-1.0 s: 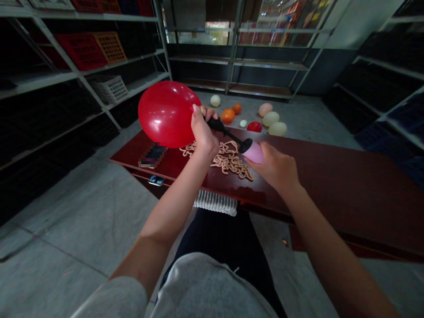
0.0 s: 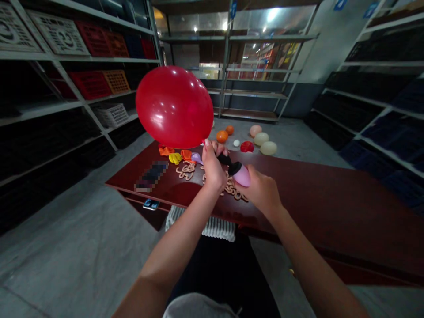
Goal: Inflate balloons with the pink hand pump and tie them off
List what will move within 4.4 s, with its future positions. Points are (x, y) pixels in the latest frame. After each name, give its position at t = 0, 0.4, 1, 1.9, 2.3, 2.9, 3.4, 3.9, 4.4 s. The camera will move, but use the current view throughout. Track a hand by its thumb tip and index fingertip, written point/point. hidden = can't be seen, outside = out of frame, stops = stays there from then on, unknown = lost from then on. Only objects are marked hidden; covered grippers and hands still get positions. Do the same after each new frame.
red balloon: (175, 107) (179, 141) (143, 103) (181, 121) (148, 127) (159, 84) (194, 86) (191, 104) (175, 84)
pink hand pump: (241, 175) (243, 178) (252, 183) (239, 174) (249, 184) (247, 155) (245, 124) (247, 124) (249, 126)
left hand: (207, 137)/(214, 152) (204, 139)/(209, 150) (192, 126)/(199, 139) (204, 133)/(208, 147) (179, 127)/(186, 139) (206, 112)/(211, 126) (212, 97)/(219, 108) (197, 97)/(203, 105) (194, 94)/(202, 102)
right hand: (234, 180)/(244, 173) (238, 184)/(247, 179) (248, 189)/(253, 182) (234, 180)/(245, 176) (243, 191)/(253, 182) (241, 160)/(249, 152) (242, 130)/(248, 124) (244, 133)/(249, 125) (246, 133)/(250, 126)

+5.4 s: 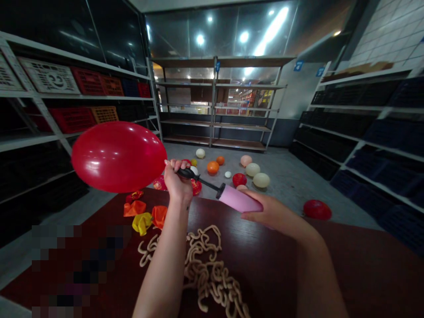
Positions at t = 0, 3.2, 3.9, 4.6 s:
red balloon: (119, 157) (180, 149) (310, 193) (247, 177)
pink hand pump: (233, 198) (266, 273) (260, 278) (260, 278)
left hand: (171, 158)/(174, 169) (218, 176)/(215, 187) (243, 217)/(250, 219) (234, 222)/(236, 220)
right hand: (238, 213)/(233, 194) (262, 279)/(250, 255) (254, 232)/(244, 201) (244, 221)/(240, 219)

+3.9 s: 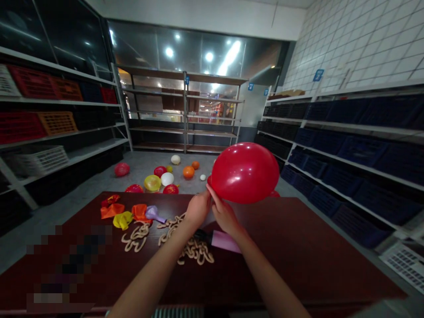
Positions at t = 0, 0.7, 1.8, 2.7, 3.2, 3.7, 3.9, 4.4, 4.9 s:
red balloon: (244, 173) (211, 170) (217, 178) (211, 176) (209, 174) (198, 171) (200, 170) (201, 174) (212, 166)
left hand: (207, 197)/(213, 198) (203, 204)/(205, 204) (187, 214)/(188, 212) (220, 190)/(220, 187) (216, 191)/(219, 182) (209, 185)/(214, 180) (207, 180)/(210, 179) (205, 178)/(209, 174) (198, 168)/(201, 169)
right hand: (214, 204)/(208, 185) (210, 202)/(208, 202) (213, 200)/(209, 202) (213, 198)/(212, 203) (214, 189)/(213, 191) (205, 186)/(206, 191) (206, 184)/(203, 186) (210, 175)/(205, 180) (209, 177)/(201, 183)

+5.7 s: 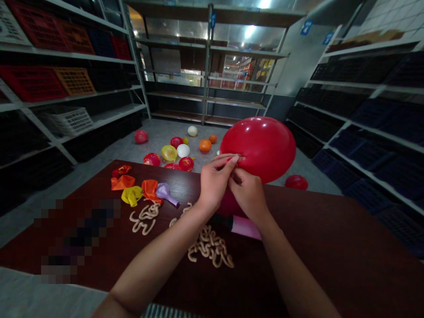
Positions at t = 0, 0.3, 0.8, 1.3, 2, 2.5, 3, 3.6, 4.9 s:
red balloon: (258, 149) (235, 150) (241, 154) (244, 147) (240, 153) (247, 143) (245, 148) (256, 155) (237, 150)
beige string piece: (256, 182) (266, 190) (252, 188) (248, 183) (233, 169) (239, 173) (237, 170) (230, 152) (244, 161)
left hand: (236, 157)/(241, 158) (243, 161)/(247, 167) (239, 164)/(238, 169) (243, 170)/(243, 170) (242, 161)/(235, 166) (246, 163)/(248, 160) (244, 157)/(231, 161) (228, 146)/(235, 169) (241, 165)/(241, 164)
right hand: (227, 174)/(225, 178) (255, 164)/(259, 173) (245, 165)/(247, 177) (248, 168)/(245, 176) (247, 166)/(242, 168) (238, 174)/(234, 172) (227, 176)/(225, 172) (238, 166)/(233, 170) (246, 165)/(240, 165)

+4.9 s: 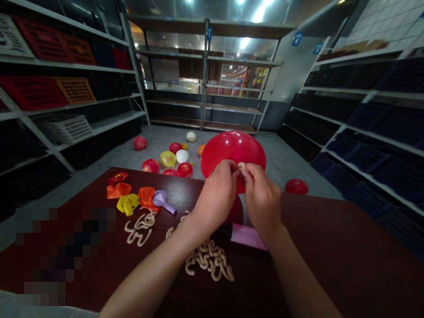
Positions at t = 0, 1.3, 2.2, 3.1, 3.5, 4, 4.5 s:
red balloon: (233, 156) hidden (246, 128) hidden hidden hidden hidden
beige string piece: (240, 167) (250, 168) (221, 164) (202, 163) (199, 166) (238, 148) (253, 155)
left hand: (238, 171)/(239, 170) (231, 158)/(229, 164) (224, 148)/(220, 153) (192, 145)/(201, 152) (190, 146)/(197, 152) (210, 145)/(215, 156) (211, 147)/(218, 163)
right hand: (243, 172)/(237, 171) (242, 172)/(236, 176) (243, 174)/(238, 175) (236, 177)/(234, 183) (235, 178)/(233, 183) (243, 171)/(241, 169) (247, 176)/(246, 183)

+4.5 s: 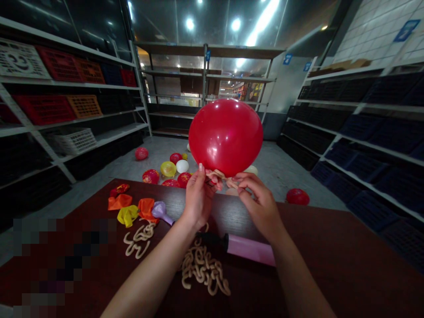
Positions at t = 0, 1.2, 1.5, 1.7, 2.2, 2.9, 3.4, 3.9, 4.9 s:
red balloon: (226, 137) (233, 126) (223, 135) (212, 143) (223, 130) (299, 97) (287, 127) (287, 127) hidden
pink hand pump: (238, 246) (238, 246) (238, 246) (238, 246) (238, 246) (238, 246) (238, 246) (236, 240) (222, 228)
beige string piece: (223, 178) (226, 176) (220, 181) (212, 181) (217, 175) (260, 118) (287, 148) hidden hidden
yellow uninflated balloon: (128, 216) (128, 216) (128, 216) (128, 216) (128, 216) (128, 216) (128, 216) (128, 216) (195, 210)
left hand: (205, 162)/(212, 176) (218, 168)/(220, 171) (205, 163)/(214, 171) (200, 162)/(206, 171) (204, 162)/(212, 174) (249, 151)/(246, 137) (205, 184)/(205, 175) (129, 234)/(136, 220) (191, 196)/(195, 198)
right hand: (238, 188)/(237, 195) (244, 185)/(244, 193) (242, 185)/(242, 191) (239, 187)/(238, 191) (240, 182)/(239, 189) (287, 168)/(282, 178) (248, 218)/(246, 218) (235, 249)/(232, 230) (222, 212)/(209, 213)

